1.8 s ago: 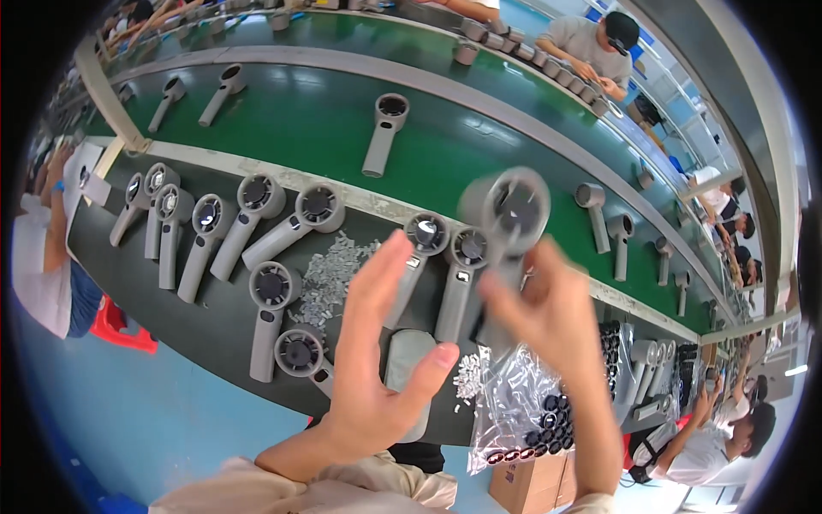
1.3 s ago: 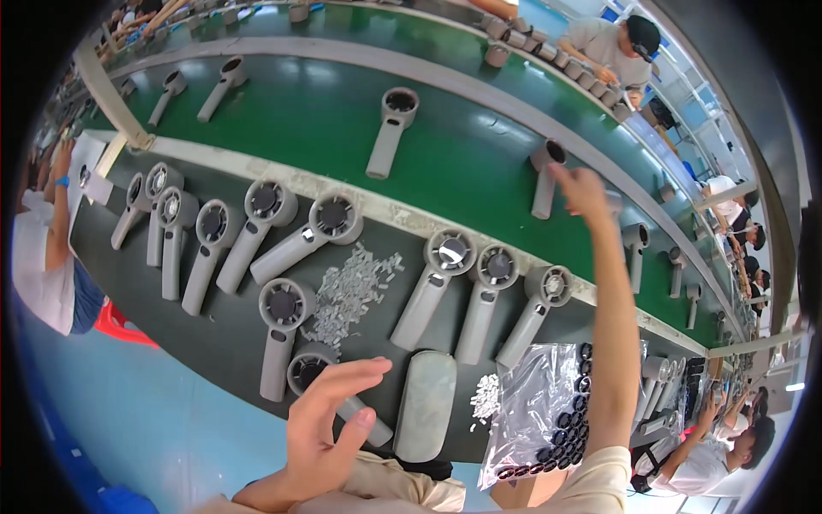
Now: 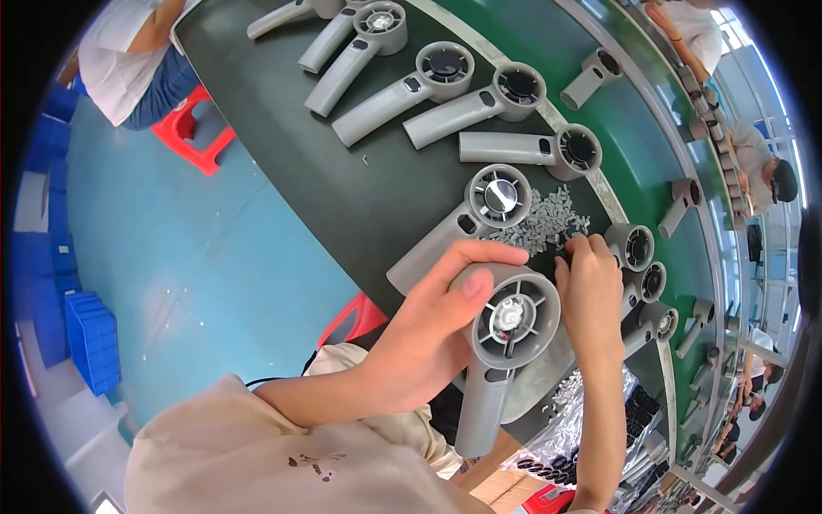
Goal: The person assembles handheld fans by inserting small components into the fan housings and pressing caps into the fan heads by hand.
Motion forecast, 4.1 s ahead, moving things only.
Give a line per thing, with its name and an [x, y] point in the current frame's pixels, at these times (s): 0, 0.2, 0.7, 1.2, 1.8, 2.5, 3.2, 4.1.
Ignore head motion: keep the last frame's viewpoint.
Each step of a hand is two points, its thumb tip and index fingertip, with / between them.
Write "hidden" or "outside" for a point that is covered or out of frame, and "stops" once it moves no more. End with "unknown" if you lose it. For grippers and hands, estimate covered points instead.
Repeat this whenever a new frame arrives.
grey handheld fan with open hub: [498, 350] [483, 345] [458, 341] [506, 380] [530, 427] [525, 441] [512, 443] [529, 443]
small grey plastic component: hidden hidden hidden [597, 354] [585, 444] [585, 456] hidden hidden
left hand: [464, 258]/[510, 250] [466, 254]/[510, 253] [441, 269]/[492, 265] [538, 330]/[559, 313] [604, 403]/[597, 383] [609, 433]/[593, 414] [591, 425]/[582, 415] [585, 421]/[585, 416]
right hand: [564, 259]/[570, 250] [562, 254]/[566, 251] [548, 254]/[554, 247] [594, 367]/[615, 354] [579, 453]/[600, 439] [583, 471]/[598, 466] [574, 463]/[589, 460] [632, 388]/[641, 387]

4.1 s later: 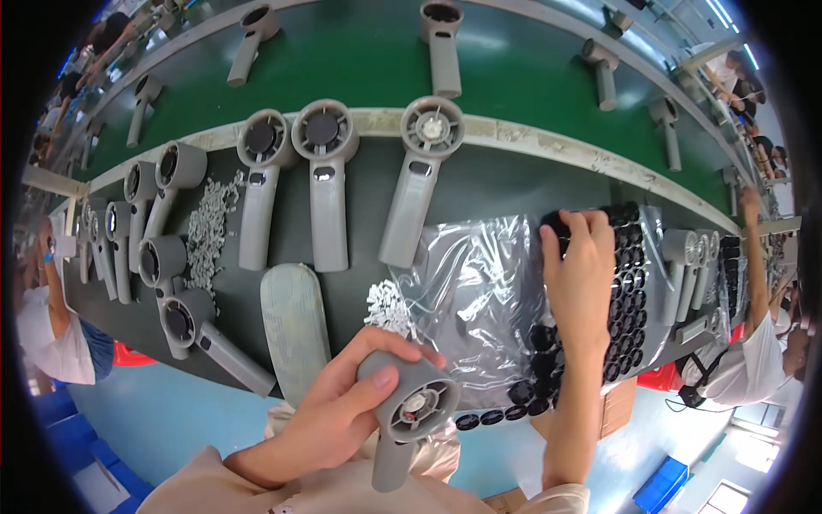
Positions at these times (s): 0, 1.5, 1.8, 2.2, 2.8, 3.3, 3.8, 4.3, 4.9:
grey handheld fan with open hub: [406, 418] [215, 404] [223, 407] [223, 411] [213, 418] [212, 419] [243, 418] [235, 418] [314, 430]
round black cap: [556, 227] [302, 445] [310, 450] hidden hidden hidden [319, 436] [330, 429] [341, 421]
left hand: [392, 370]/[411, 355] [177, 380]/[241, 334] [193, 396]/[243, 336] [209, 424]/[231, 348] [207, 441]/[219, 360] [193, 421]/[228, 356] [221, 402]/[257, 347] [223, 439]/[251, 365] [269, 367]/[319, 344]
right hand: [555, 231]/[570, 217] [301, 472]/[299, 394] [308, 473]/[300, 396] [325, 470]/[343, 397] [291, 466]/[256, 401] [261, 470]/[229, 411] [316, 448]/[304, 392] [301, 461]/[284, 398] [320, 437]/[346, 382]

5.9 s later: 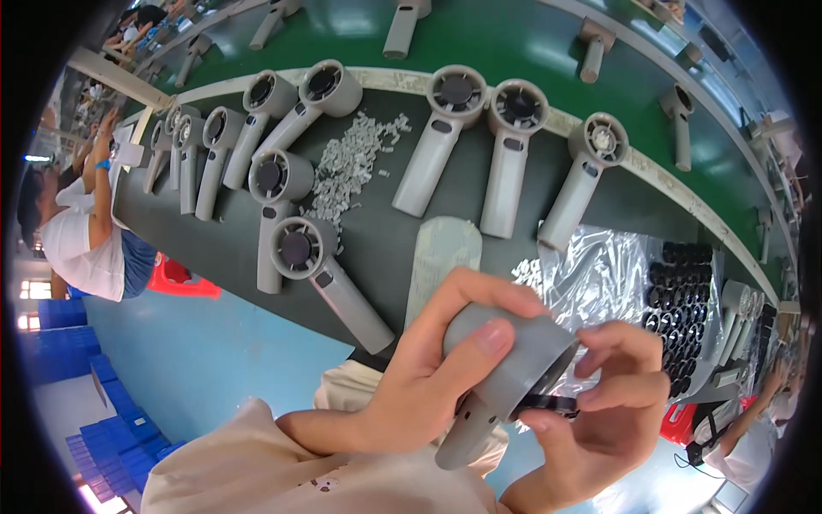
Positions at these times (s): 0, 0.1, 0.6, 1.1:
grey handheld fan with open hub: [501, 378] [496, 381] [476, 351] [469, 337]
round black cap: [550, 405] [561, 395] [557, 356] [750, 285]
left hand: [494, 326]/[520, 310] [486, 323]/[514, 309] [429, 263]/[481, 261] [435, 254]/[463, 258]
right hand: [504, 420]/[591, 390] [507, 407]/[591, 389] [513, 397]/[571, 344] [748, 324]/[768, 312]

